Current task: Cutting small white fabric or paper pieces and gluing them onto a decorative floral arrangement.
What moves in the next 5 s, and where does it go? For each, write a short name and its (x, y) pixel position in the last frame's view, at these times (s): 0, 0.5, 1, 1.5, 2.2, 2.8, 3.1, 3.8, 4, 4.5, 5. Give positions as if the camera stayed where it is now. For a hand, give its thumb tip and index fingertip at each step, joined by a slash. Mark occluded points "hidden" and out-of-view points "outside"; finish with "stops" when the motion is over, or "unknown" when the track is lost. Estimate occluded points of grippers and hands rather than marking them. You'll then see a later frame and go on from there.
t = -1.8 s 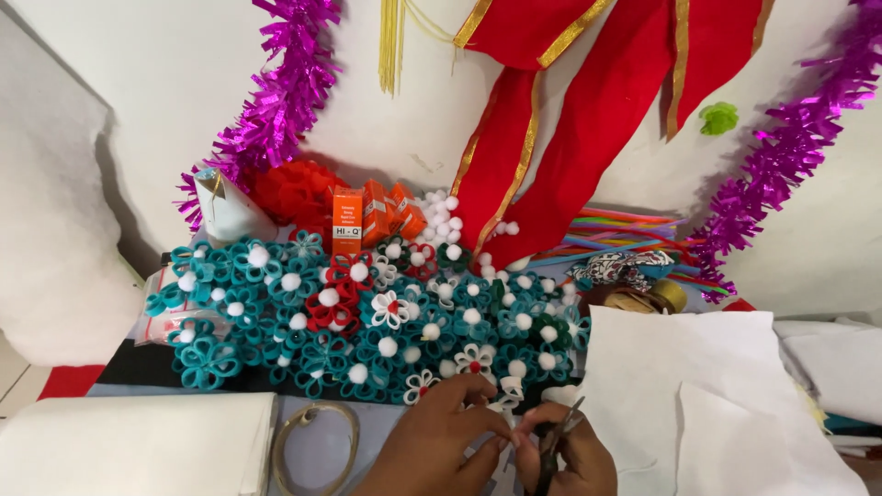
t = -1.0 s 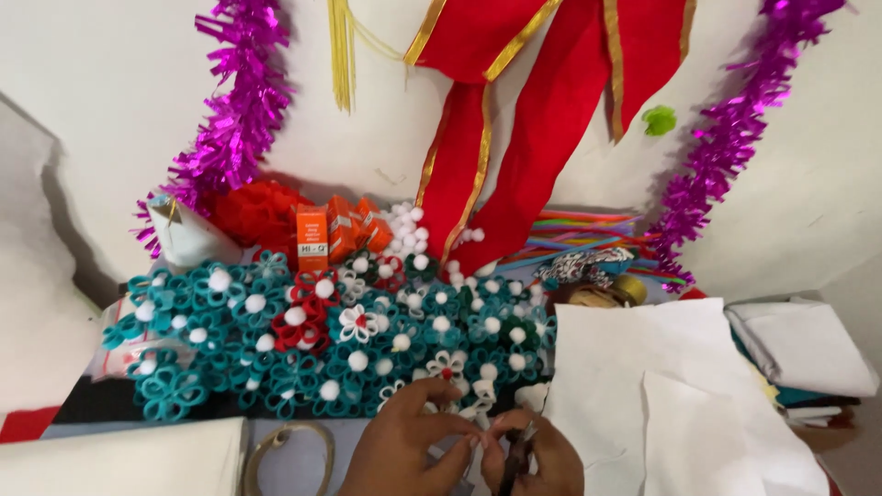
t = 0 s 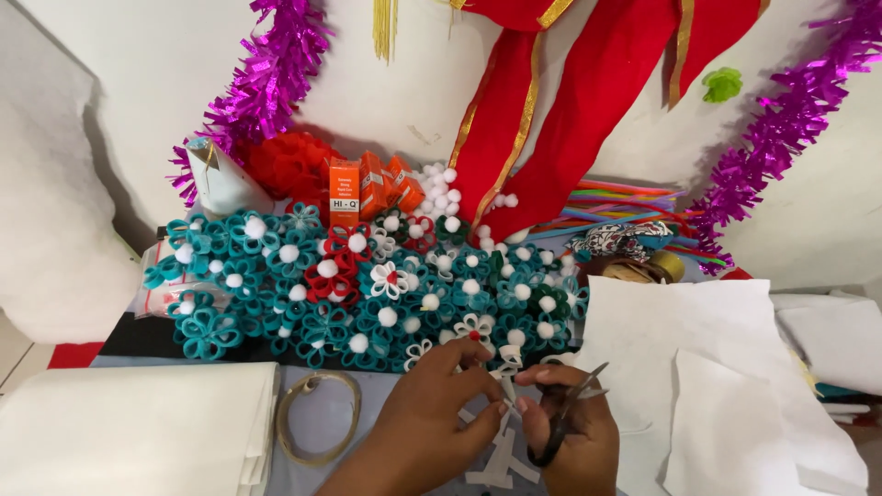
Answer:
black-handled scissors: (562, 409) (539, 423) (541, 418) (570, 400) (557, 415) (513, 445) (514, 444) (518, 442) (519, 439) (529, 416) (517, 438)
small strip of double-sided tape: (509, 394) (506, 397) (504, 399) (512, 391) (501, 387) (483, 375) (483, 377) (483, 377) (481, 373) (480, 366) (471, 326)
left hand: (499, 406)/(499, 403) (493, 402)/(487, 399) (496, 406)/(494, 403) (495, 394)/(498, 385) (492, 390)/(495, 390) (473, 369)/(477, 373) (474, 373)/(479, 377) (475, 375)/(478, 378) (475, 373)/(478, 377) (470, 365)/(477, 367) (474, 363)/(478, 326)
right hand: (523, 398)/(538, 378) (513, 410)/(518, 391) (519, 410)/(522, 395) (526, 392)/(543, 384) (512, 401)/(526, 389) (470, 450)/(494, 434) (472, 450)/(492, 438) (477, 450)/(493, 440) (478, 448)/(492, 437) (490, 420)/(503, 409) (480, 452)/(483, 425)

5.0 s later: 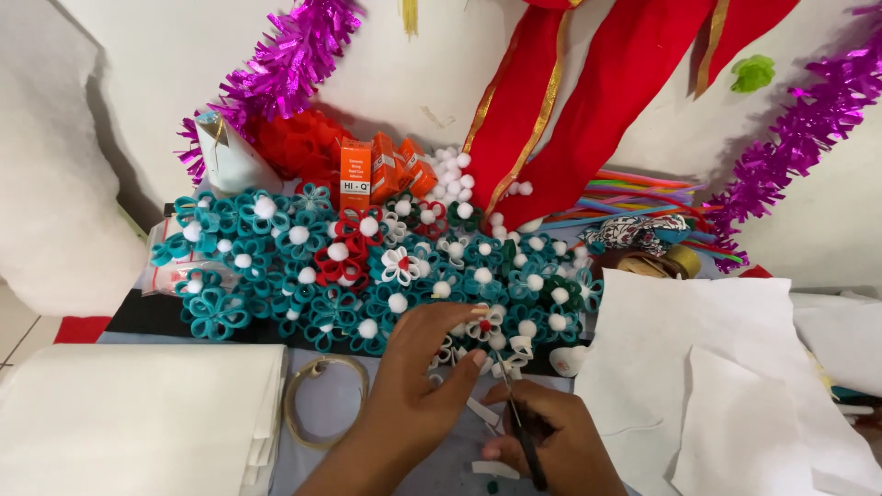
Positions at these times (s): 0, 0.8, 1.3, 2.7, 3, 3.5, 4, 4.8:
black-handled scissors: (520, 424) (516, 447) (513, 441) (595, 393) (595, 396) (580, 387) (615, 396) (611, 396)
small strip of double-sided tape: (478, 311) (497, 324) (466, 302) (494, 325) (509, 326) (521, 335) (498, 331) (514, 355)
left hand: (480, 348)/(484, 312) (500, 394)/(505, 324) (481, 352)/(474, 302) (492, 370)/(493, 309) (492, 383)/(513, 313) (496, 389)/(529, 333) (484, 359)/(505, 327) (492, 370)/(517, 353)
right hand: (482, 438)/(485, 410) (532, 460)/(489, 477) (521, 453)/(482, 466) (578, 415)/(548, 381) (545, 377)/(573, 364) (537, 373)/(558, 369) (571, 373)/(597, 373) (570, 381)/(607, 375)

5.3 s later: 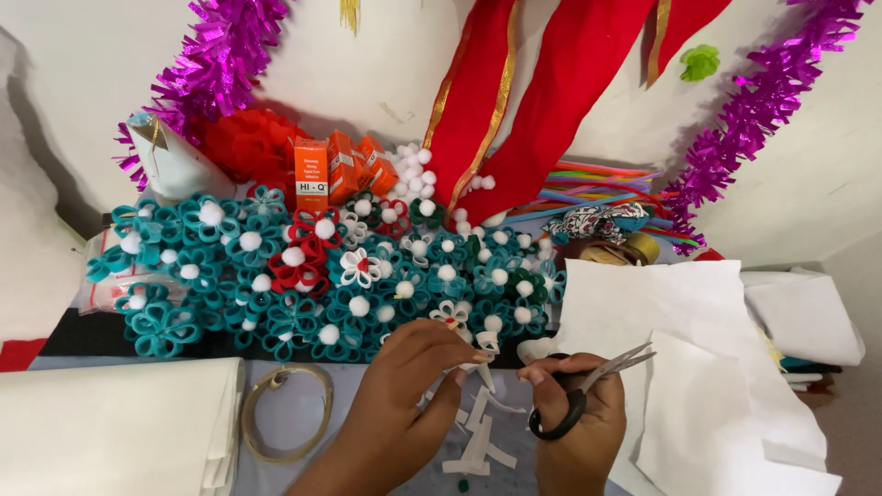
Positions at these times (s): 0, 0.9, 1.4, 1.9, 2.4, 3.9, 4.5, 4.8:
black-handled scissors: (580, 386) (608, 391) (506, 408) (495, 412) (562, 393) (529, 396) (482, 406) (478, 408)
small strip of double-sided tape: (480, 357) (479, 355) (405, 285) (480, 330) (494, 352) (482, 379) (458, 335) (459, 337)
left hand: (462, 371)/(486, 356) (458, 370)/(482, 352) (415, 333)/(412, 285) (469, 377)/(488, 329) (477, 374)/(498, 343) (471, 373)/(472, 371) (431, 332)/(446, 338) (435, 336)/(449, 338)
right hand: (538, 366)/(561, 366) (563, 358)/(600, 359) (461, 410)/(478, 398) (463, 432)/(465, 412) (516, 373)/(541, 362) (494, 382)/(513, 373) (443, 417)/(464, 409) (442, 420)/(459, 413)

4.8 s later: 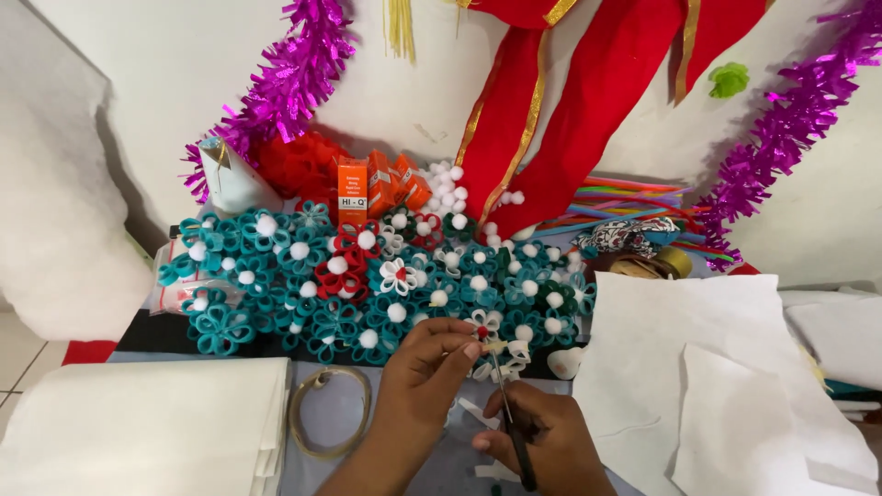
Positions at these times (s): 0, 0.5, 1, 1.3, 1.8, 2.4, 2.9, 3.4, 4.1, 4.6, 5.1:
black-handled scissors: (510, 419) (512, 417) (511, 416) (512, 416) (510, 410) (507, 414) (509, 411) (508, 414) (499, 432) (519, 435) (566, 407)
small strip of double-sided tape: (492, 347) (492, 348) (492, 347) (492, 347) (490, 334) (493, 340) (469, 305) (467, 299) (478, 315) (483, 330) (468, 305)
left hand: (469, 346)/(482, 348) (472, 347)/(485, 349) (472, 347)/(485, 347) (472, 346)/(485, 349) (464, 339)/(488, 337) (467, 342)/(493, 340) (462, 344)/(467, 308) (454, 344)/(466, 300) (462, 354)/(478, 314) (466, 378)/(481, 328) (460, 339)/(468, 304)
right hand: (475, 429)/(491, 424) (475, 421)/(493, 420) (475, 420)/(492, 421) (475, 420)/(493, 421) (472, 421)/(494, 415) (469, 425)/(491, 416) (472, 421)/(493, 414) (471, 423)/(492, 415) (462, 447)/(482, 443) (522, 440)/(504, 471) (533, 413)/(524, 413)

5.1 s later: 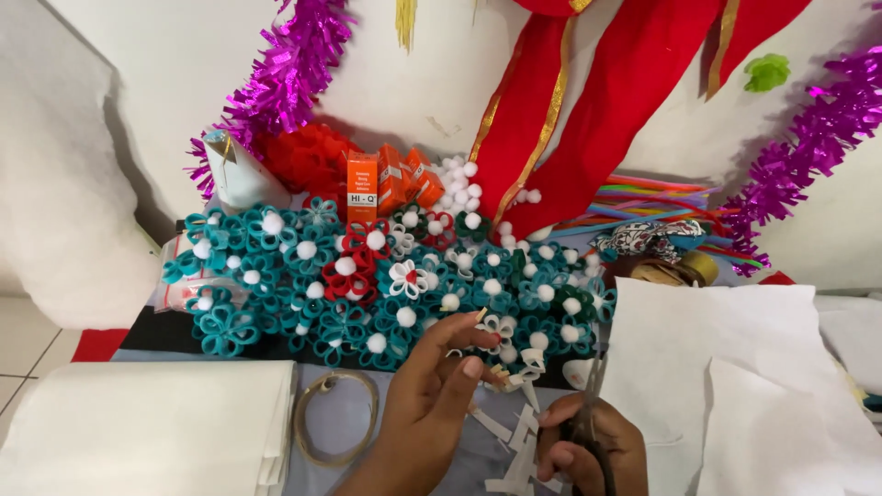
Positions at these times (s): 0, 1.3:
black-handled scissors: (583, 424) (556, 440)
small strip of double-sided tape: (481, 316) (453, 303)
left hand: (472, 353)/(481, 313) (453, 337)/(455, 307)
right hand: (547, 430)/(538, 427) (509, 445)/(531, 381)

